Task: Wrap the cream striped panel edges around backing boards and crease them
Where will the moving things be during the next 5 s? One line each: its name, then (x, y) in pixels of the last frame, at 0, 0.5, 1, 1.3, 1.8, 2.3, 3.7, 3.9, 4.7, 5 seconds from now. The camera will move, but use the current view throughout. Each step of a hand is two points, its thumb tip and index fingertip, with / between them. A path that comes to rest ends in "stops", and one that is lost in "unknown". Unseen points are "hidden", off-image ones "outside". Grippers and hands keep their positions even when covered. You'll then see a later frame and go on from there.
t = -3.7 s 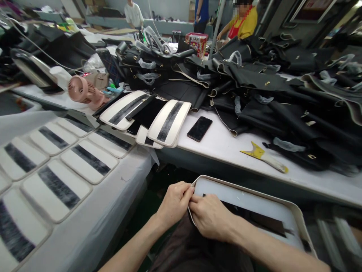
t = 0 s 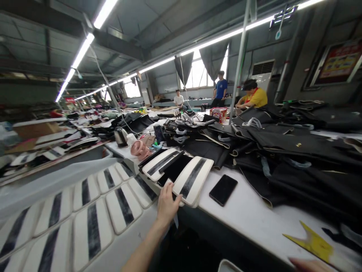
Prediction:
black bag with cream rim and white backing board: (229, 267) hidden hidden hidden hidden hidden outside outside outside outside
cream panel with black stripe: (192, 178) (193, 177) (186, 140) (198, 161) (207, 181) (200, 159) hidden hidden hidden outside
cream panel with black stripe: (162, 163) (162, 163) (162, 163) (162, 163) (174, 167) (176, 167) (174, 170) stops
left hand: (180, 194)/(176, 185) (178, 177)/(176, 179) (174, 142)/(176, 144) (187, 165)/(189, 161) (174, 173)/(175, 170) (174, 177)/(174, 171) outside outside outside outside

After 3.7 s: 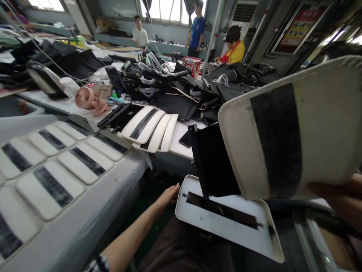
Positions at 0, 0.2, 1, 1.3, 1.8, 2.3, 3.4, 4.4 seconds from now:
black bag with cream rim and white backing board: (226, 215) (226, 214) (225, 230) (224, 220) (224, 211) (226, 211) (236, 211) (241, 211)
left hand: (181, 185)/(183, 189) (183, 190)/(186, 193) (187, 192)/(190, 195) (186, 190)/(190, 194) (185, 189)/(191, 192) (184, 186)/(191, 189) (185, 188)/(180, 195) (191, 193)/(180, 190)

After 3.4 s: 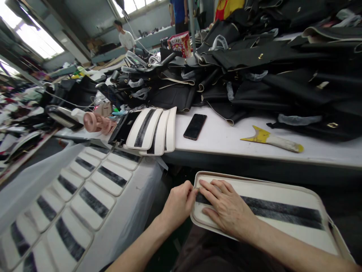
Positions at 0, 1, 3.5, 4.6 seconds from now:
black bag with cream rim and white backing board: (263, 217) (268, 215) (249, 207) (243, 206)
cream panel with black stripe: (261, 209) (266, 209) (248, 203) (244, 204)
left hand: (197, 191)/(192, 198) (203, 195)/(192, 191) (328, 268)/(338, 223) (330, 242)/(332, 227)
right hand: (204, 209)/(198, 190) (206, 210)/(200, 187) (354, 216)/(304, 204) (348, 237)/(329, 221)

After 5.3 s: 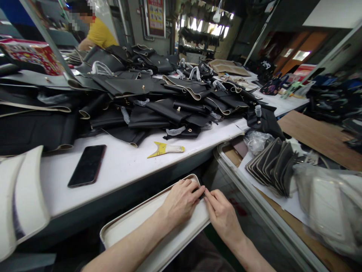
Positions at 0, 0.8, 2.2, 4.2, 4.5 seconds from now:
black bag with cream rim and white backing board: (157, 225) (158, 229) (167, 226) (171, 205) (171, 221)
cream panel with black stripe: (157, 223) (156, 226) (165, 223) (171, 208) (169, 217)
left hand: (200, 199)/(207, 189) (199, 202)/(203, 196) (166, 207)/(167, 208) (179, 201)/(182, 184) (170, 204)/(177, 191)
right hand: (207, 200)/(201, 190) (201, 190)/(206, 190) (181, 186)/(192, 193) unknown

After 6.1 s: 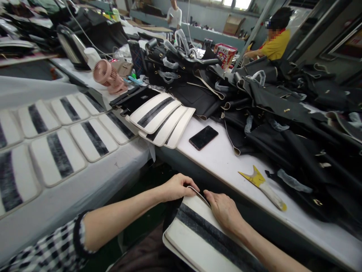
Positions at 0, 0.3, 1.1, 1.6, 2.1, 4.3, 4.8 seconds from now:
black bag with cream rim and white backing board: (212, 242) (210, 239) (210, 237) (224, 244) (226, 242) (226, 253) (224, 253)
cream panel with black stripe: (214, 238) (212, 235) (212, 234) (227, 241) (226, 239) (229, 248) (228, 247)
right hand: (206, 191)/(206, 205) (200, 188)/(198, 199) (192, 189)/(189, 196) (210, 203)/(202, 191) (261, 237)/(243, 223) unknown

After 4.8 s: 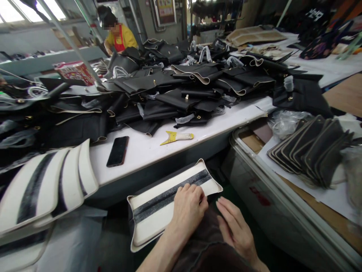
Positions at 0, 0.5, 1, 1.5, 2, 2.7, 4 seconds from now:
left hand: (203, 196)/(202, 200) (186, 217)/(187, 215) (182, 225)/(184, 219) (177, 235)/(174, 224) (175, 233)/(175, 224) (194, 218)/(193, 213) (172, 220)/(172, 226)
right hand: (221, 217)/(217, 202) (208, 215)/(206, 200) (201, 214)/(197, 201) (190, 218)/(181, 215) (195, 225)/(184, 227) (212, 213)/(207, 203) (186, 228)/(183, 213)

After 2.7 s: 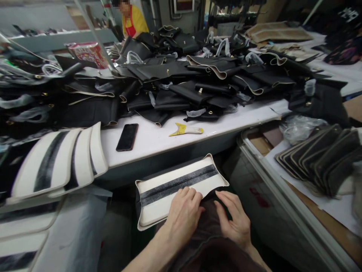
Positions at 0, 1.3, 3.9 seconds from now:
left hand: (199, 207)/(199, 203) (180, 206)/(179, 211) (132, 207)/(135, 205)
right hand: (219, 204)/(216, 194) (191, 215)/(190, 201) (190, 216)/(181, 206)

